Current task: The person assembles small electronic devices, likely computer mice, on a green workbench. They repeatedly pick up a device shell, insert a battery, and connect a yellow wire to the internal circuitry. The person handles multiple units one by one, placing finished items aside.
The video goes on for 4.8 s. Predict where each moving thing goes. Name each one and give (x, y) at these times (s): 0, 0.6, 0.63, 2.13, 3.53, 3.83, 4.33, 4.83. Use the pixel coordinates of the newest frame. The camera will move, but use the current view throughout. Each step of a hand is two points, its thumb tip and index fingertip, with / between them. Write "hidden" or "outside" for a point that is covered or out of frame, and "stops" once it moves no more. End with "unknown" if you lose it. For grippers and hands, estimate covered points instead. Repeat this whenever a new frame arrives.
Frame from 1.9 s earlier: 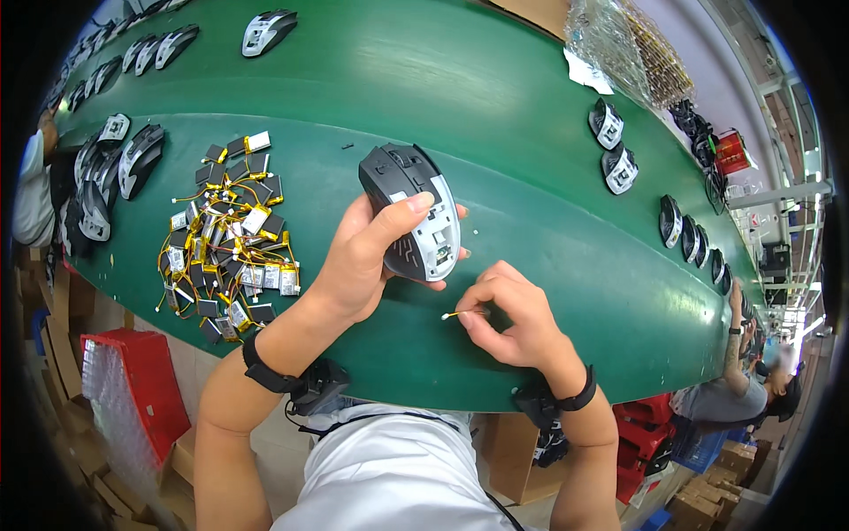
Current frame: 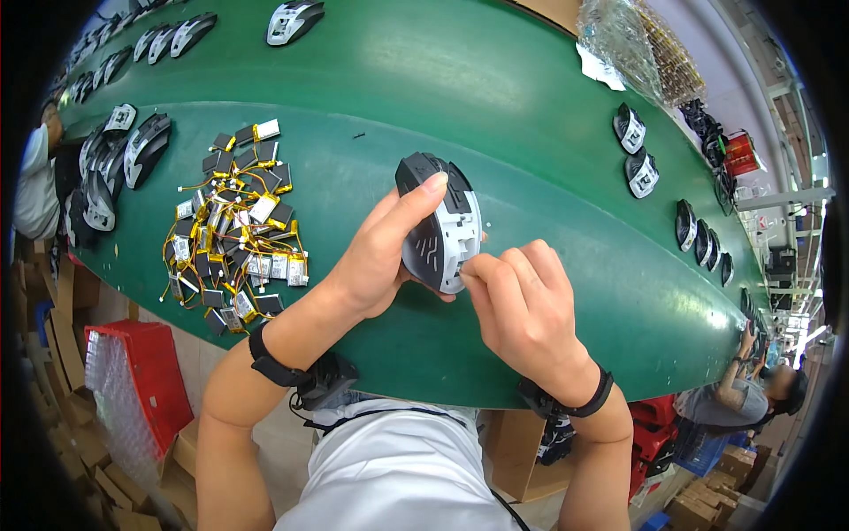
small battery with yellow wire: hidden hidden hidden hidden hidden (445, 306) (471, 256) (463, 274)
left hand: (429, 170)/(473, 206) (414, 177)/(456, 198) (411, 177)/(452, 194) (466, 245)/(465, 151) (399, 158)/(464, 168) (413, 163)/(469, 182) (418, 169)/(472, 184) (420, 174)/(474, 196)
right hand: (481, 279)/(480, 268) (461, 291)/(452, 274) (457, 291)/(448, 274) (473, 276)/(462, 251) (460, 302)/(440, 292) (463, 308)/(463, 292) (499, 275)/(492, 257) (481, 290)/(476, 274)

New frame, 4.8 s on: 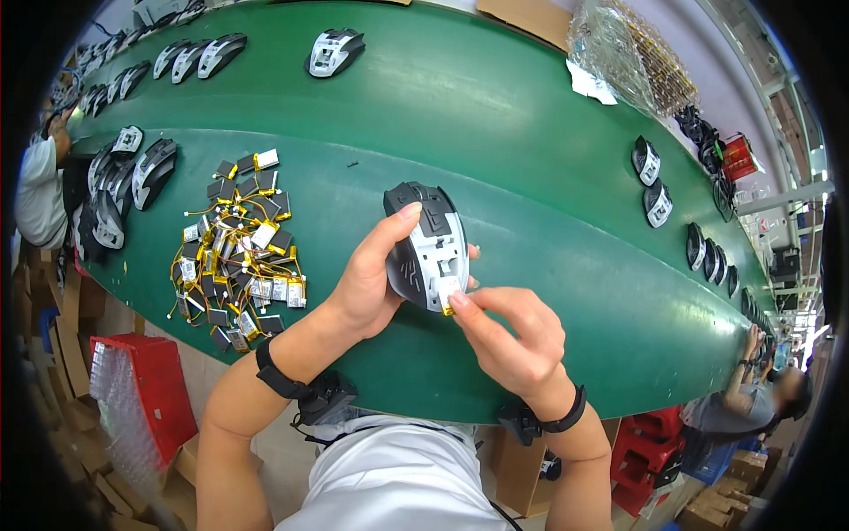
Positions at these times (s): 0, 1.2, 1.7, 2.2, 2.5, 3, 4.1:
black and silver mouse shell: (427, 247) (433, 255) (436, 261) (425, 248) (413, 239) (416, 241) (512, 220)
small battery with yellow wire: (448, 296) (450, 287) (449, 292) (449, 276) (439, 257) (442, 268) (525, 255)
left hand: (405, 203)/(459, 220) (417, 209)/(465, 233) (424, 209)/(469, 242) (404, 203)/(451, 219) (389, 197)/(434, 212) (392, 201)/(439, 215) (442, 261)/(443, 203)
right hand: (467, 310)/(460, 296) (486, 312)/(480, 301) (489, 303)/(488, 294) (458, 293)/(463, 282) (456, 310)/(445, 272) (461, 319)/(449, 279) (491, 265)/(544, 189)

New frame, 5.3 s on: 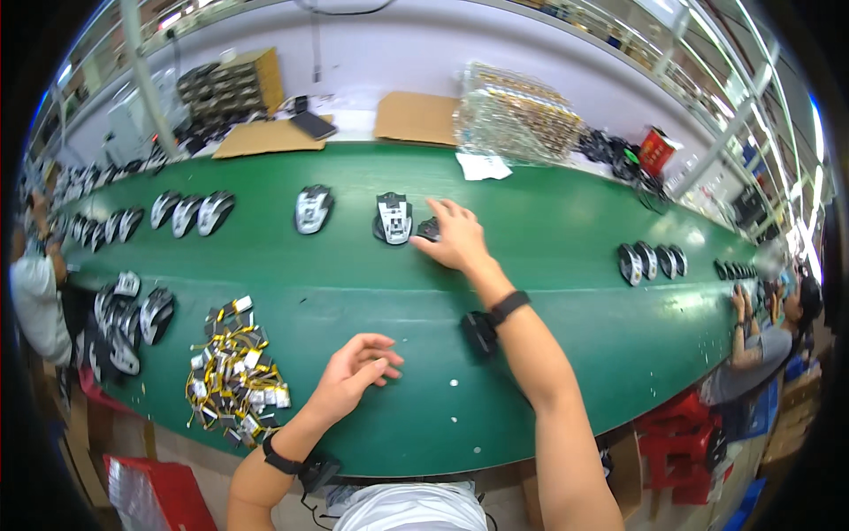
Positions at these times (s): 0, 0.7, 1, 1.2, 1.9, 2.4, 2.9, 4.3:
black and silver mouse shell: (432, 230) (404, 338) (459, 452) (417, 427) (187, 474) (149, 456) (171, 410) (335, 335)
pile of yellow-wired batteries: (239, 385) (239, 385) (255, 395) (280, 396) (450, 324) (456, 315) stops
small bunch of yellow-wired batteries: hidden hidden hidden hidden (221, 413) (212, 391) (354, 381) (383, 385)
left hand: (384, 363)/(389, 343) (404, 390)/(383, 316) (450, 513)/(430, 412) (416, 497)/(428, 436) (166, 492)/(168, 448) (130, 484)/(131, 429) (139, 435)/(158, 382) (319, 359)/(347, 297)
right hand: (417, 240)/(432, 199) (354, 297)/(344, 272) (264, 468)/(217, 429) (286, 444)/(248, 420) (440, 359)/(418, 333) (233, 422)/(202, 396) (374, 391)/(343, 376) (382, 382)/(384, 374)

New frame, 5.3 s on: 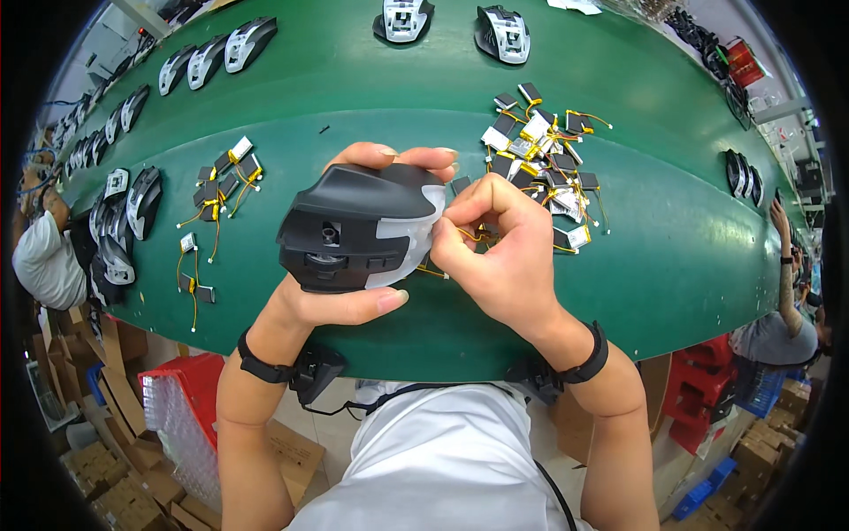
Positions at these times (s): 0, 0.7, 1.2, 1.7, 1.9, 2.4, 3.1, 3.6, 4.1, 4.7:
black and silver mouse shell: (362, 228) (360, 227) (369, 219) (352, 193) (362, 197) (369, 204) (370, 217) (357, 204) (357, 207) (566, 46)
small battery with yellow wire: hidden hidden hidden (505, 168) (460, 216) (413, 249) (402, 253) (389, 225) (389, 232) hidden
left hand: (397, 301)/(390, 151) (381, 298)/(389, 140) (381, 282)/(398, 128) (343, 214)/(395, 123) (340, 206)/(407, 135) (335, 175)/(416, 153) (351, 194)/(422, 172) (327, 167)/(403, 157) (325, 170)/(406, 157) (361, 237)/(389, 133)
right hand: (436, 225)/(458, 228) (435, 226)/(440, 212) (427, 227)/(435, 206) (499, 192)/(493, 154) (480, 208)/(456, 169) (435, 270)/(415, 232) (430, 265)/(438, 249) (420, 260)/(413, 243) (447, 278)/(427, 270) (567, 95)/(601, 52)

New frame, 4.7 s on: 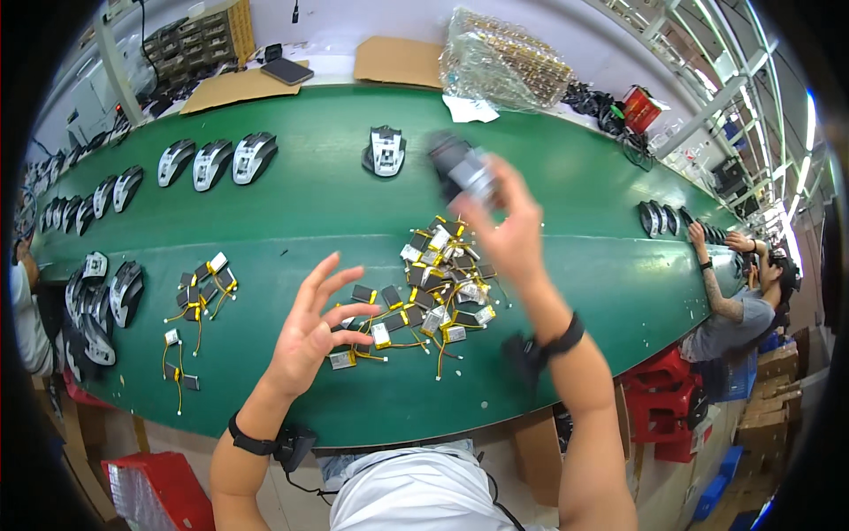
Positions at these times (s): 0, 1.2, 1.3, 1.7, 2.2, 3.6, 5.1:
black and silver mouse shell: (463, 171) (556, 189) stops
black and silver mouse shell: (422, 177) (422, 177) (422, 177) (422, 177) (422, 177) (435, 174) (274, 277)
left hand: (329, 329)/(339, 257) (347, 312)/(357, 299) (347, 312)/(356, 299) (357, 320)/(364, 305) (355, 319)/(363, 309) (326, 292)/(337, 276) (259, 254)/(314, 236)
right hand: (462, 213)/(490, 169) (390, 217)/(405, 184) (388, 217)/(402, 186) (425, 257)/(422, 247) (395, 232)/(410, 221) (441, 187)/(452, 155) (383, 280)/(388, 276)

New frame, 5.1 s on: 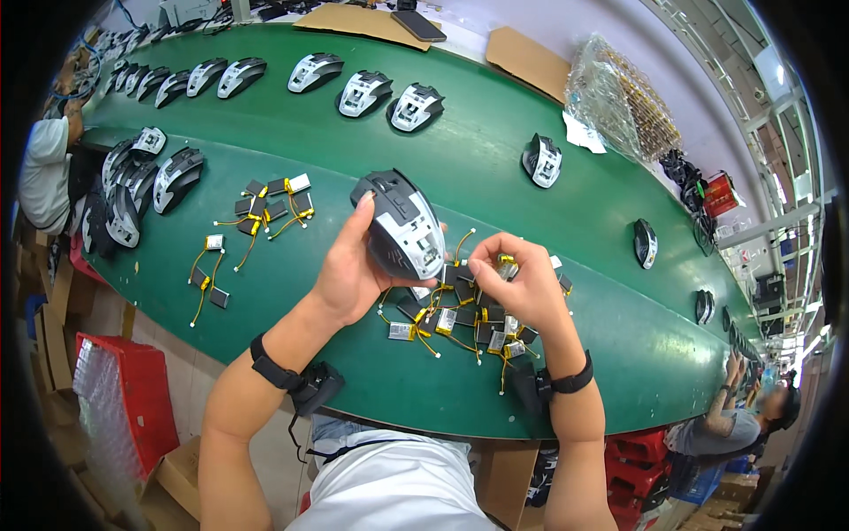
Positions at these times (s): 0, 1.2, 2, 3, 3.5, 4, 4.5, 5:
black and silver mouse shell: (401, 226) (395, 263) (390, 257) (392, 252) (390, 256) (394, 262) (406, 274) (398, 262)
small battery with yellow wire: (507, 268) hidden hidden (481, 257) (412, 297) (412, 307) (418, 309) (420, 287)
left hand: (362, 193)/(421, 196) (364, 217)/(412, 221) (382, 289)/(387, 174) (349, 210)/(409, 193) (349, 211)/(411, 208) (361, 213)/(423, 217) (385, 230)/(436, 229) (365, 214)/(424, 218)
right hand: (474, 266)/(477, 263) (439, 320)/(427, 304) (421, 303)/(419, 305) (482, 263)/(468, 229) (419, 294)/(426, 271) (423, 327)/(419, 304) (423, 314)/(439, 303) (420, 306)/(432, 300)

